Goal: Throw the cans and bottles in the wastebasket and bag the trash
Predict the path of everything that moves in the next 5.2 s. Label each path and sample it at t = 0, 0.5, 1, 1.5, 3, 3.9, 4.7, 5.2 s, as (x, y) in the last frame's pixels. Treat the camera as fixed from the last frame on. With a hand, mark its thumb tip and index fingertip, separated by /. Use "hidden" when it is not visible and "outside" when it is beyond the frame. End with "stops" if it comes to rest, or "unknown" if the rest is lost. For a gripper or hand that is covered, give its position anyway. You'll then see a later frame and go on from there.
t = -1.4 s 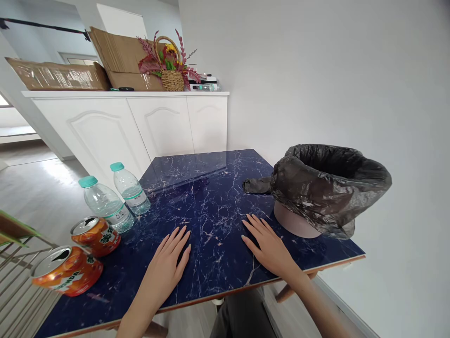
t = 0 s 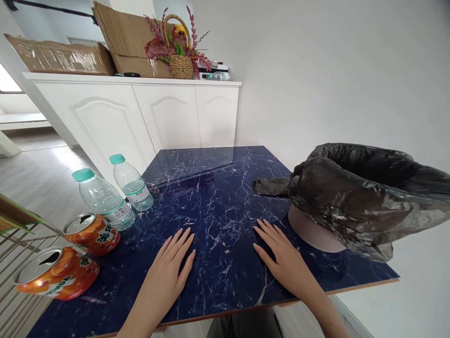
pink wastebasket: (335, 213) (335, 213) (335, 213) (335, 213) (301, 212) (225, 216) stops
black trash bag liner: (366, 197) (366, 197) (366, 197) (366, 197) (317, 195) (228, 199) stops
right hand: (256, 246)/(254, 226) (256, 247)/(254, 226) (255, 248)/(254, 226) (255, 248)/(254, 226) (332, 200)/(335, 198) (275, 220)/(283, 196) (263, 240)/(261, 240) (263, 244)/(261, 245)

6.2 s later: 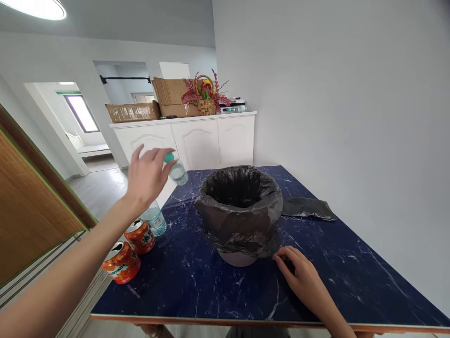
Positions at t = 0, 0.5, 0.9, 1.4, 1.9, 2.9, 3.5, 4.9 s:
clear bottle with teal cap: (176, 170) (222, 171) (230, 193) (229, 197) hidden hidden hidden hidden
clear bottle with teal cap: (154, 219) (154, 219) (154, 219) (154, 219) (154, 219) (154, 219) (160, 170) (240, 207)
left hand: (175, 161)/(176, 153) (213, 160)/(211, 140) (229, 189)/(229, 180) (228, 194)/(230, 187) (228, 186)/(231, 188) (176, 172)/(170, 169) (161, 167)/(159, 155) (163, 205)/(159, 196)

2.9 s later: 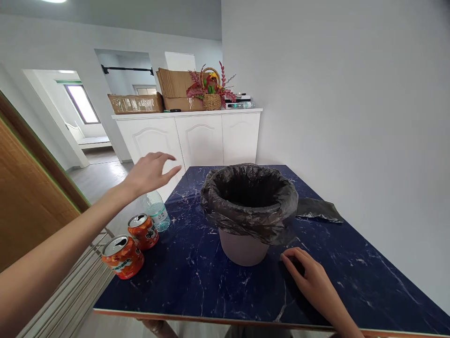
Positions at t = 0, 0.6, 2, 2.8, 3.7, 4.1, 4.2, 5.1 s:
clear bottle with teal cap: (157, 209) (170, 163) (252, 205) stops
orange soda can: (144, 232) (144, 232) (144, 232) (174, 167) (238, 194) stops
orange soda can: (124, 257) (124, 257) (124, 257) (124, 257) (124, 257) (127, 258) (125, 258) (156, 246)
left hand: (184, 166)/(176, 163) (171, 159)/(168, 147) (170, 200)/(164, 191) (173, 179)/(163, 153) (170, 201)/(166, 184) (141, 246)/(134, 228) (141, 250)/(134, 232) (165, 243)/(155, 227)

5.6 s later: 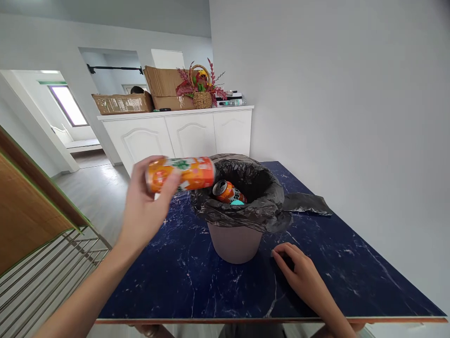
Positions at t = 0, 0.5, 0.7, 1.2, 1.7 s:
orange soda can: (181, 175) (241, 182) (241, 193) stops
left hand: (178, 172)/(164, 161) (256, 189)/(243, 168) (247, 168)/(240, 161) (190, 179)/(186, 184) (192, 180)/(199, 201)
right hand: (274, 253)/(273, 258) (274, 251)/(273, 258) (274, 251)/(273, 258) (272, 244)/(271, 253) (281, 205)/(273, 218)

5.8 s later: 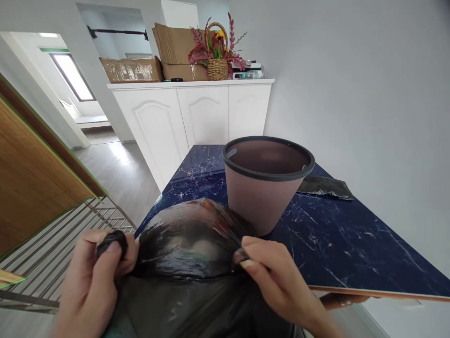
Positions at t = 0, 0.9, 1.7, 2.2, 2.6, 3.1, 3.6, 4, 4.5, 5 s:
black trash bag liner: (193, 263) (182, 274) (188, 269) (192, 263) (191, 262) (196, 245) (198, 261) (198, 263) (193, 263) (190, 263)
left hand: (120, 232)/(112, 253) (145, 242)/(146, 224) (184, 248)/(194, 257) (184, 233)/(192, 248) (159, 252)/(172, 249) (190, 295)/(204, 259) (188, 275)/(186, 238) (188, 265)/(188, 273) (172, 261)/(178, 268) (163, 265)/(174, 264)
right hand: (240, 262)/(251, 286) (210, 252)/(201, 236) (195, 296)/(185, 308) (186, 311)/(184, 323) (204, 227)/(199, 246) (173, 269)/(171, 273) (190, 238)/(168, 275) (195, 238)/(175, 260) (186, 284)/(183, 289) (182, 293)/(179, 293)

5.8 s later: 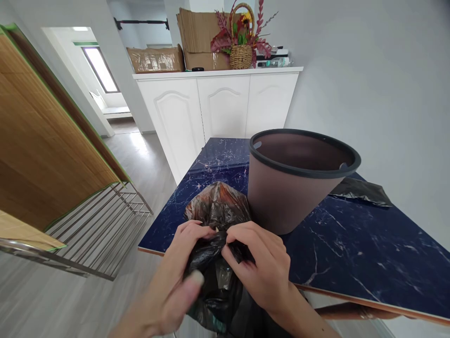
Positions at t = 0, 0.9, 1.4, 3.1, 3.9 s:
black trash bag liner: (218, 249) (216, 250) (213, 242) hidden (399, 209)
left hand: (205, 263)/(216, 232) (201, 209)/(203, 219) (182, 205)/(183, 213) (212, 209)/(208, 217) (210, 214)/(208, 217)
right hand: (229, 236)/(225, 246) (236, 253)/(229, 254) (257, 271)/(244, 258) unknown

